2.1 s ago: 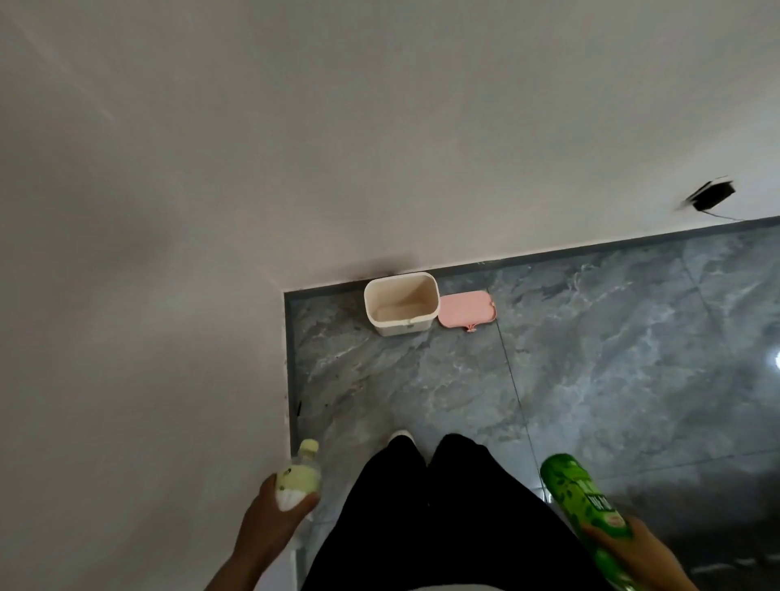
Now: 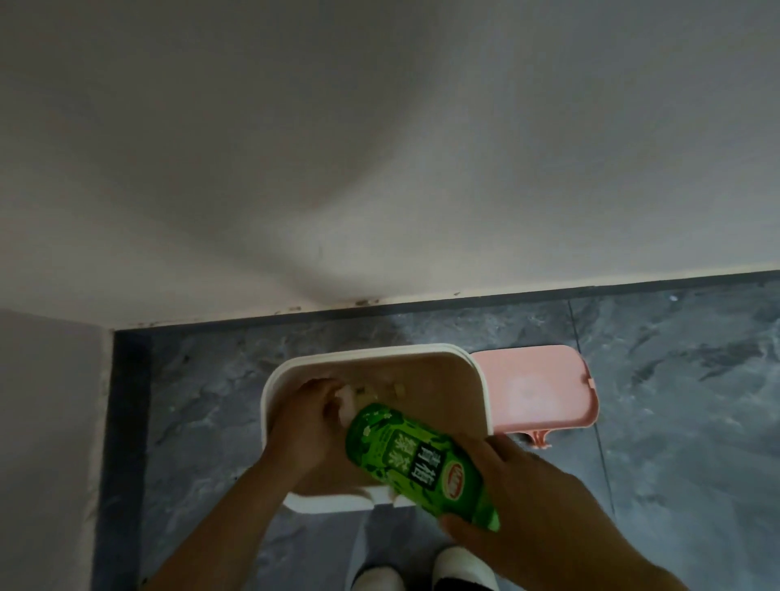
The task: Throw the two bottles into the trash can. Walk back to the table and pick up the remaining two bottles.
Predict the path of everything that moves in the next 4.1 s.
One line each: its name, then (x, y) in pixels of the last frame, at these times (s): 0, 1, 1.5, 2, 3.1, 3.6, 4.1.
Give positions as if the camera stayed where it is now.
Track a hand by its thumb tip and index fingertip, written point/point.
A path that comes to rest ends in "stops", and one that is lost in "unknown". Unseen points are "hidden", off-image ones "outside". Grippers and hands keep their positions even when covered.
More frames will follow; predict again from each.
small bottle with pale green label: (346, 401) (360, 386) (360, 386) (360, 386) (360, 386) (360, 386) hidden
green tea bottle: (420, 467) (380, 425) (379, 432) (379, 432) (379, 432) (379, 432) hidden
left hand: (344, 404)/(348, 384) (285, 431)/(299, 410) outside unknown
right hand: (412, 531)/(425, 429) (390, 442)/(389, 417) outside/(474, 582) unknown

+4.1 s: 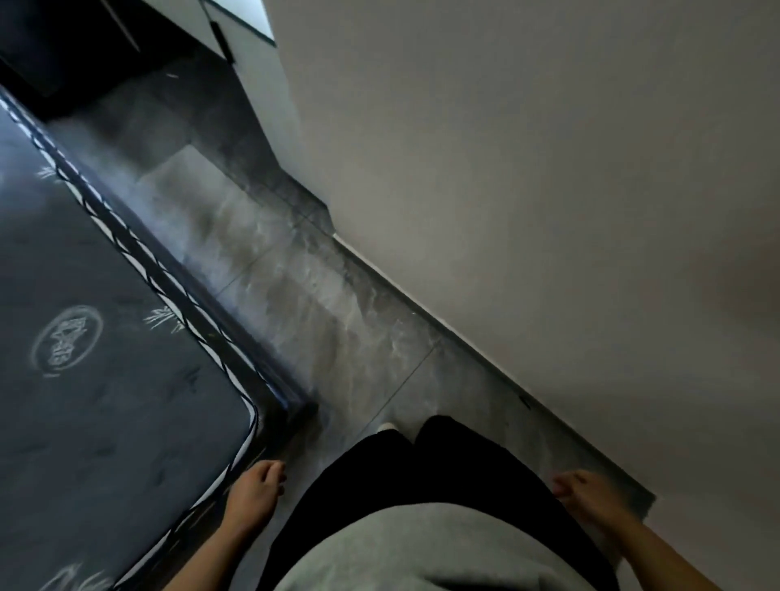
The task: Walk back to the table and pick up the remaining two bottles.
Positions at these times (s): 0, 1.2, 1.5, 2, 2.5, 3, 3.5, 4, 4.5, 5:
left hand: (279, 465)/(288, 473) (147, 325)/(163, 328) (114, 259)/(125, 255) (68, 220)/(82, 225) (22, 117)/(37, 123) (2, 85)/(15, 93) outside/(0, 15) outside outside outside
right hand: (567, 482)/(555, 489) (364, 216)/(368, 229) (319, 166)/(324, 178) (218, 81)/(217, 90) (209, 68)/(204, 70) (156, 8)/(148, 8) (155, 23)/(156, 30) outside outside outside

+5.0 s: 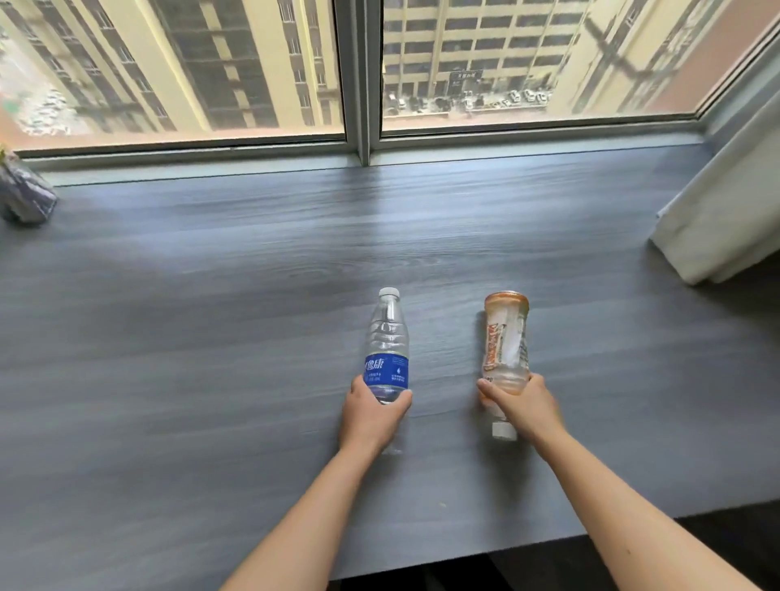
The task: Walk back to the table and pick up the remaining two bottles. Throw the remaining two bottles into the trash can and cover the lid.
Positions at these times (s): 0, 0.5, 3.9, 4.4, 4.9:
clear water bottle with blue label: (386, 369) (452, 423) outside outside outside
bottle with orange label: (505, 359) (590, 460) outside hidden hidden
left hand: (408, 392)/(377, 382) (465, 461)/(445, 430) outside unknown
right hand: (479, 381)/(518, 379) (595, 490)/(586, 470) outside unknown

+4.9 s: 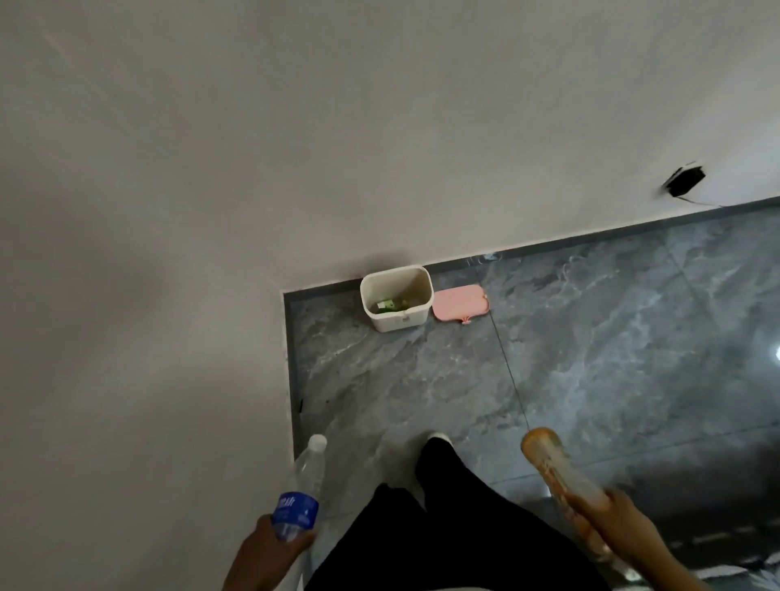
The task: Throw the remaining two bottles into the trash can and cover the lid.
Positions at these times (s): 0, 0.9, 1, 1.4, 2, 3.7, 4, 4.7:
clear water bottle with blue label: (297, 506) (326, 311) (339, 300) (384, 284) (398, 296) (395, 287) stops
bottle with orange label: hidden (484, 321) (470, 307) (435, 288) (415, 292) (398, 298) stops
left hand: (317, 536)/(289, 530) (338, 324)/(320, 328) (349, 309)/(333, 314) (384, 297)/(376, 279) (393, 305)/(396, 289) (372, 303)/(369, 293) stops

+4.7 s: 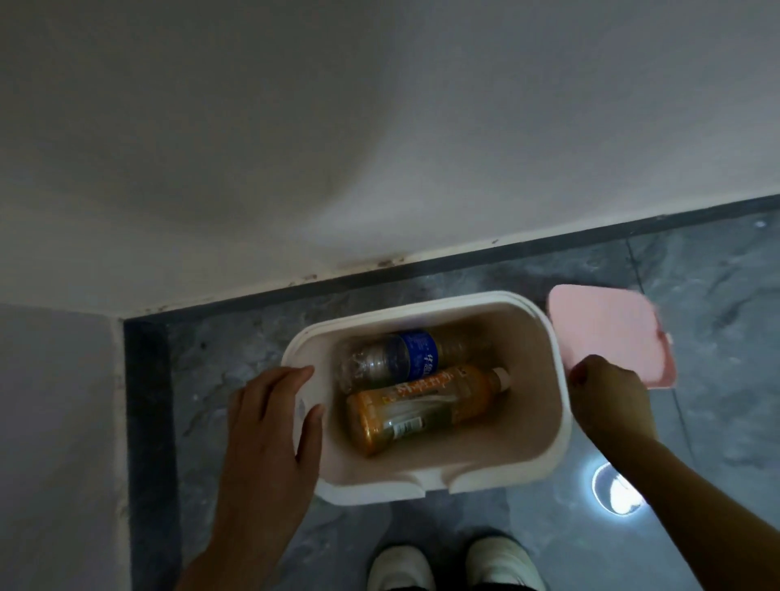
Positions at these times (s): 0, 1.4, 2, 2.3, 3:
pink trash can lid: (608, 338) (442, 350) (426, 386) stops
left hand: (316, 414)/(309, 373) (294, 385)/(308, 376) (307, 420)/(303, 410) (305, 431)/(298, 416) (312, 449)/(296, 413)
right hand: (573, 378)/(578, 385) (586, 390)/(553, 384) (529, 423)/(548, 372) (527, 426)/(552, 365) (531, 433)/(544, 365)

